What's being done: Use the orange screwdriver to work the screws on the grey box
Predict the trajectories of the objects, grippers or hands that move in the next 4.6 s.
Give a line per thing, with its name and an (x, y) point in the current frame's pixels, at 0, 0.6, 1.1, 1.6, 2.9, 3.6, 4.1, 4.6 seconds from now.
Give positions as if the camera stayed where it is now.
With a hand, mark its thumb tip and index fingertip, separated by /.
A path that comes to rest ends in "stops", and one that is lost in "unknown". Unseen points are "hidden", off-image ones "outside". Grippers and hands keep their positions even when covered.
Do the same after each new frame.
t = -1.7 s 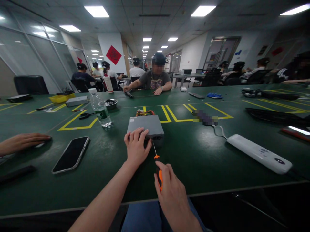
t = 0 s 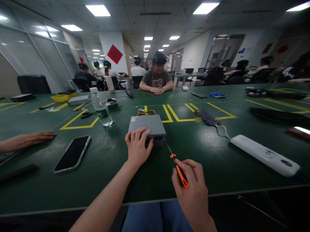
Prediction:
orange and black screwdriver: (176, 162) (174, 160) (171, 159) hidden (167, 151) (168, 149) (168, 150) (170, 144)
left hand: (150, 139)/(150, 132) (151, 139)/(151, 132) (151, 139)/(152, 132) (151, 138)/(152, 131) (151, 133)/(152, 127) stops
right hand: (178, 170)/(176, 161) (175, 175)/(174, 164) (174, 176)/(170, 168) unknown

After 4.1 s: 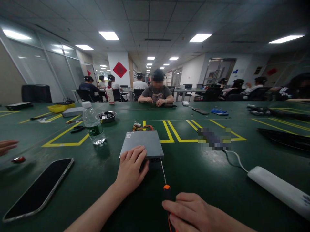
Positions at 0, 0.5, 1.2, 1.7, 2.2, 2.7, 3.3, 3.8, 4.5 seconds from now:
orange and black screwdriver: (168, 193) (171, 189) (170, 190) (170, 190) (162, 194) (156, 193) (151, 195) (152, 195) (154, 194)
right hand: (175, 225)/(167, 225) (188, 221)/(173, 217) (184, 226)/(171, 210) (185, 229)/(175, 219) (179, 231)/(165, 220) (168, 230)/(156, 219) outside/(147, 224) outside/(145, 221) (157, 229)/(155, 226)

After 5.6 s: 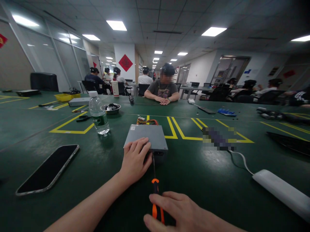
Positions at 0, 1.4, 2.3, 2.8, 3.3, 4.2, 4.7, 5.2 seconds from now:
orange and black screwdriver: (155, 186) (155, 185) (157, 185) (158, 185) (175, 185) (175, 182) (178, 181) (169, 184)
right hand: (160, 223)/(150, 216) (164, 224)/(152, 214) (164, 225)/(155, 213) (162, 224)/(157, 213) (189, 226)/(174, 215) outside/(177, 207) (200, 231)/(179, 207) outside/(169, 215)

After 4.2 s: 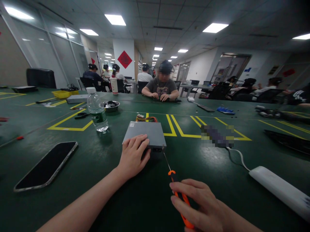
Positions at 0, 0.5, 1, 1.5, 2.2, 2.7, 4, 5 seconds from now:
orange and black screwdriver: (173, 178) (176, 176) (167, 180) (166, 179) (166, 180) (167, 180) (164, 182) (166, 181)
right hand: outside/(174, 202) (196, 225)/(176, 202) outside/(167, 209) outside/(162, 208) (169, 231)/(169, 209) outside/(167, 206) outside/(161, 208) outside/(165, 204)

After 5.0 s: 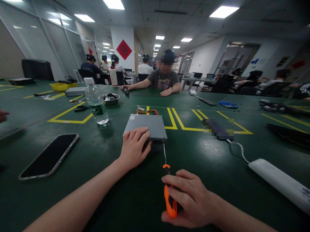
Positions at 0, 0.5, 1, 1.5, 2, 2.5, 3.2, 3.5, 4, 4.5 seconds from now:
orange and black screwdriver: (167, 171) (166, 171) (169, 170) (166, 169) (167, 170) (166, 170) (169, 170) (161, 171) (158, 170) (153, 172)
right hand: (168, 221)/(166, 192) (168, 225)/(164, 192) (168, 225)/(169, 191) (166, 228)/(166, 190) (165, 225)/(164, 187) (164, 222)/(163, 192) (170, 227)/(170, 190) (167, 230)/(163, 191) (160, 226)/(154, 193) (156, 225)/(150, 194)

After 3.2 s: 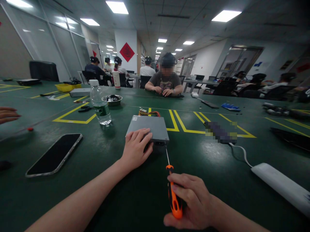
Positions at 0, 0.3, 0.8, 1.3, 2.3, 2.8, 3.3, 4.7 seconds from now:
orange and black screwdriver: (170, 171) (163, 172) (160, 171) (155, 172) (153, 172) (152, 174) (152, 173) (149, 172)
right hand: (171, 228)/(172, 191) (169, 230)/(165, 192) (162, 226)/(156, 193) (157, 226)/(152, 194) (150, 210)/(146, 199) (149, 224)/(151, 201) (147, 221)/(149, 201) (142, 219)/(139, 198)

